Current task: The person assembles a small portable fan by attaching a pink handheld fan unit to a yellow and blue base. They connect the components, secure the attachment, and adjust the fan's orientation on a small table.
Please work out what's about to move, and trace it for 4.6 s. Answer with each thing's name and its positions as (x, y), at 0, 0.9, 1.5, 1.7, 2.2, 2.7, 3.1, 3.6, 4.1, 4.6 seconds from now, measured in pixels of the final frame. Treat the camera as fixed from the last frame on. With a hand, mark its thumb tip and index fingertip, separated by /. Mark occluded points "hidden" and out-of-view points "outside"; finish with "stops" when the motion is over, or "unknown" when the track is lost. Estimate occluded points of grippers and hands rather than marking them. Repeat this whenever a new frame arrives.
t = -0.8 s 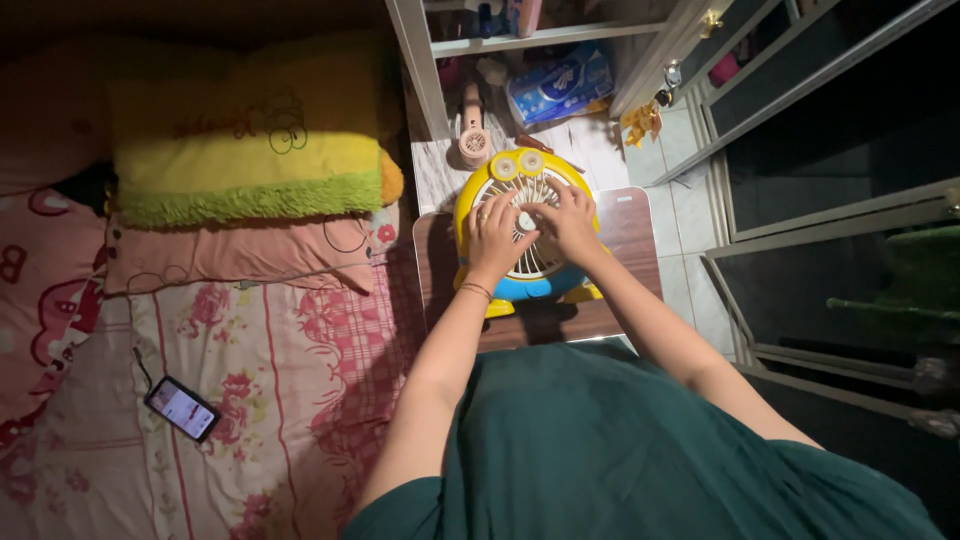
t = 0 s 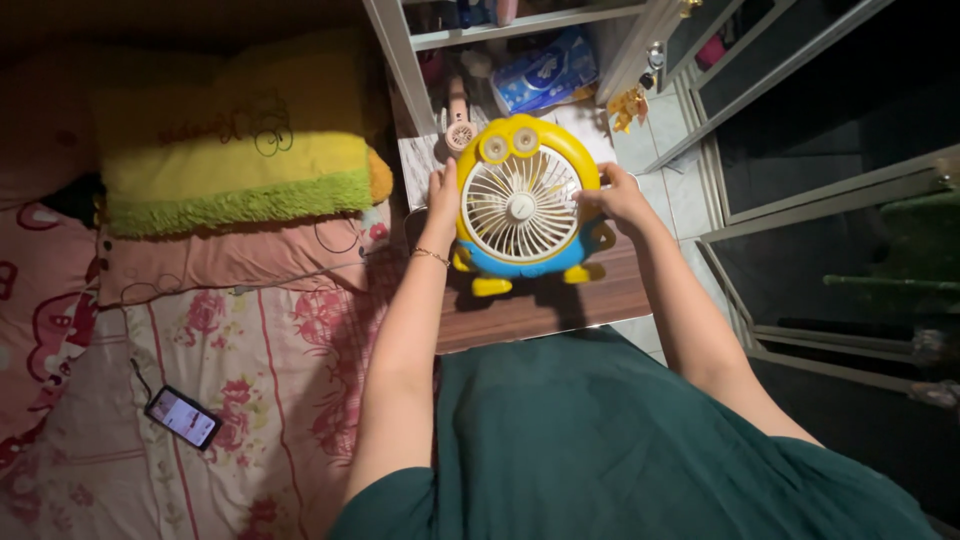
yellow and blue minion desk fan: (522, 206) (515, 198) (479, 230) (488, 226) (538, 235) (527, 235) (525, 234) (522, 223) (524, 235) (526, 238)
screwdriver with red-brown handle: (540, 144) (540, 144) (540, 144) (540, 144) (540, 144) (540, 144) (540, 144) (532, 142) (613, 131) (617, 167)
left hand: (452, 163)/(457, 174) (502, 153)/(456, 128) (453, 197)/(446, 159) (460, 191)/(455, 156) (503, 175)/(511, 160) (501, 167)/(501, 159) (516, 189)/(497, 170) (544, 207)/(525, 179) (535, 211)/(517, 184) (561, 246)/(535, 200)
right hand: (575, 196)/(584, 178) (511, 249)/(537, 215) (542, 180)/(507, 191) (553, 176)/(512, 187) (603, 209)/(590, 219) (571, 233)/(581, 244) (578, 165)/(581, 164) (545, 165)/(551, 159) (592, 161)/(603, 136) (592, 166)/(603, 166)

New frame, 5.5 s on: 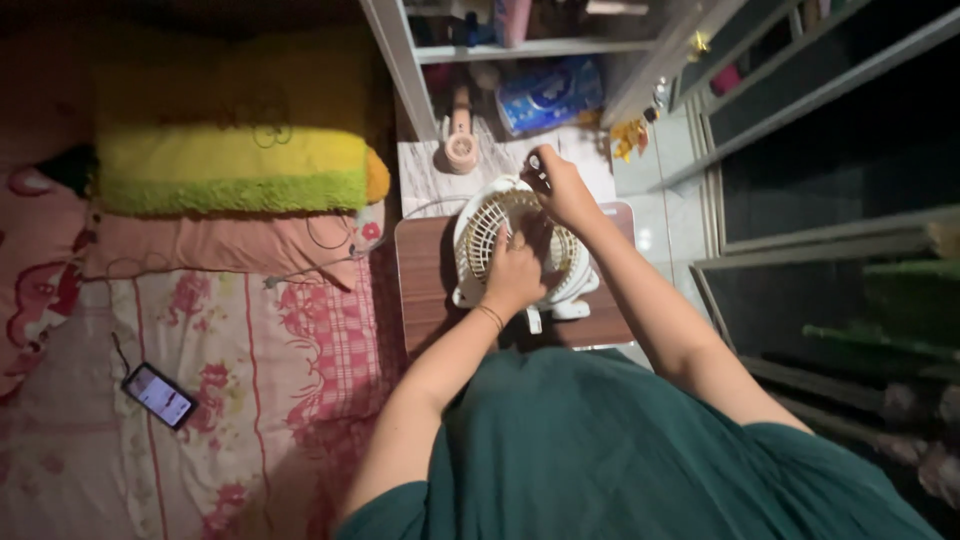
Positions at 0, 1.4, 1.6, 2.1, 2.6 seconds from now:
screwdriver with red-brown handle: (540, 175) (523, 170) (525, 174) (522, 176) (517, 182)
left hand: (555, 275)/(536, 238) (547, 274)/(529, 254) (557, 267)/(540, 232) (492, 189)/(499, 160) (509, 186)/(510, 165)

